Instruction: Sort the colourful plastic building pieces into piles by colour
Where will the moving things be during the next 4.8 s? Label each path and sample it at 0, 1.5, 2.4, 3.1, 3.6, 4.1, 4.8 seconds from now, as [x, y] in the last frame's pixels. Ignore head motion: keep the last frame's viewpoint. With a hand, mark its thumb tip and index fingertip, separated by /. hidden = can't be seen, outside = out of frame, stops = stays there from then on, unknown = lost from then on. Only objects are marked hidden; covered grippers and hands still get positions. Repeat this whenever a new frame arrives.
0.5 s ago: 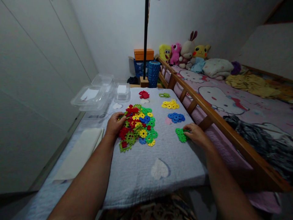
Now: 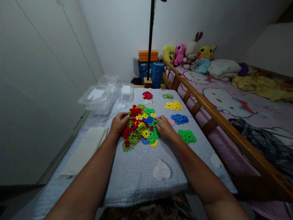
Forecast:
small red square piece: [152, 128] [152, 128] [155, 105] [152, 99] [149, 97] [149, 97] hidden
red gear piece: [136, 111] [136, 111] [136, 111] [136, 111] [136, 111] [136, 110] [144, 99]
right hand: [156, 125]/[153, 120] [157, 131]/[154, 127] [155, 107]/[155, 105] [153, 102]/[151, 99] [151, 102]/[149, 102] [140, 110]/[141, 108] [146, 103]/[148, 100]

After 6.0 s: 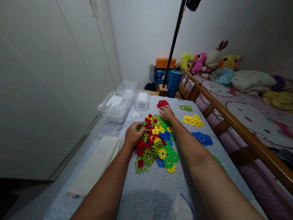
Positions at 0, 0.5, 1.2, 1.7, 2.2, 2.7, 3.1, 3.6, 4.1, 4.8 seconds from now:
small red square piece: [155, 120] [156, 120] [156, 118] [166, 111] [165, 109] [165, 109] [165, 109] hidden hidden hidden
olive green gear piece: [156, 119] [156, 119] [156, 119] [156, 119] [156, 119] [156, 119] [159, 120] [182, 107] stops
right hand: [160, 112]/[159, 109] [154, 121]/[154, 120] [156, 120]/[156, 119] [167, 113]/[166, 111] [167, 114]/[164, 112] [159, 122]/[159, 118] [159, 124]/[159, 119] [181, 110]/[183, 107] [184, 109]/[184, 109] [181, 112]/[178, 111]

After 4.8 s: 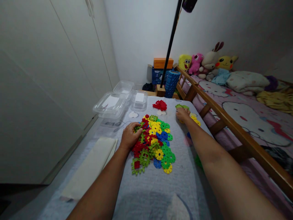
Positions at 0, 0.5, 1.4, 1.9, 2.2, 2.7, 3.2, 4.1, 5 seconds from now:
small red square piece: [147, 117] [147, 117] [160, 109] [160, 111] [158, 111] [159, 109] [161, 109] [161, 109] hidden
olive green gear piece: [153, 118] [153, 118] [153, 118] [153, 118] [153, 118] [153, 118] [154, 118] [185, 110] [184, 108]
right hand: [178, 113]/[176, 111] [169, 111]/[166, 109] [159, 111]/[157, 110] [164, 113]/[163, 108] [164, 114]/[161, 111] [159, 114]/[157, 111] [155, 119]/[156, 117] [184, 108]/[187, 107] [183, 108]/[185, 106]

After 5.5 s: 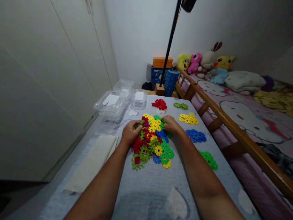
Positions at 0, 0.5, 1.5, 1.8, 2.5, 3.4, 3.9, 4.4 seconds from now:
green flower-shaped piece: [163, 123] [166, 123] [209, 159] [209, 158] [208, 159] hidden hidden hidden
green flower-shaped piece: hidden [169, 153] [169, 153] [169, 153] [171, 152] [215, 159] [212, 158] [210, 158]
right hand: [165, 125]/[160, 121] [166, 125]/[165, 123] [207, 157]/[207, 156] [205, 156]/[204, 155] [172, 155]/[173, 152] [216, 158]/[213, 156] [214, 158]/[210, 155] [209, 155]/[205, 151]

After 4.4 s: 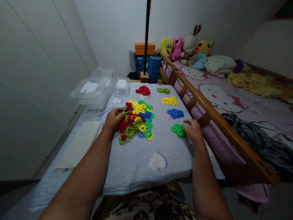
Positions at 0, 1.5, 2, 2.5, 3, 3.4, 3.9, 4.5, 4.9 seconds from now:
green flower-shaped piece: [148, 134] hidden [175, 129] [175, 129] hidden hidden hidden hidden hidden
yellow flower-shaped piece: [142, 128] [142, 128] [142, 128] [142, 128] [142, 128] [142, 128] [142, 128] [145, 134] [149, 127]
yellow flower-shaped piece: [150, 137] [150, 137] [150, 137] [153, 134] [166, 102] [166, 99] stops

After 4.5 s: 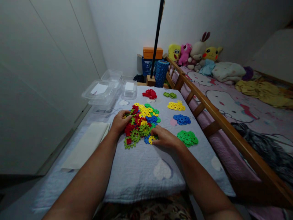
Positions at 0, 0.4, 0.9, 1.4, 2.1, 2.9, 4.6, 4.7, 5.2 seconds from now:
yellow flower-shaped piece: [152, 140] [157, 133] [182, 107] stops
olive green gear piece: [145, 130] [145, 130] [145, 130] [145, 130] [144, 130] [157, 105] [169, 94] stops
right hand: [153, 142]/[152, 137] [157, 133]/[159, 131] [180, 105]/[182, 103] [180, 104]/[181, 102] [148, 131]/[148, 127] [157, 105]/[162, 106] [170, 99]/[168, 96] stops

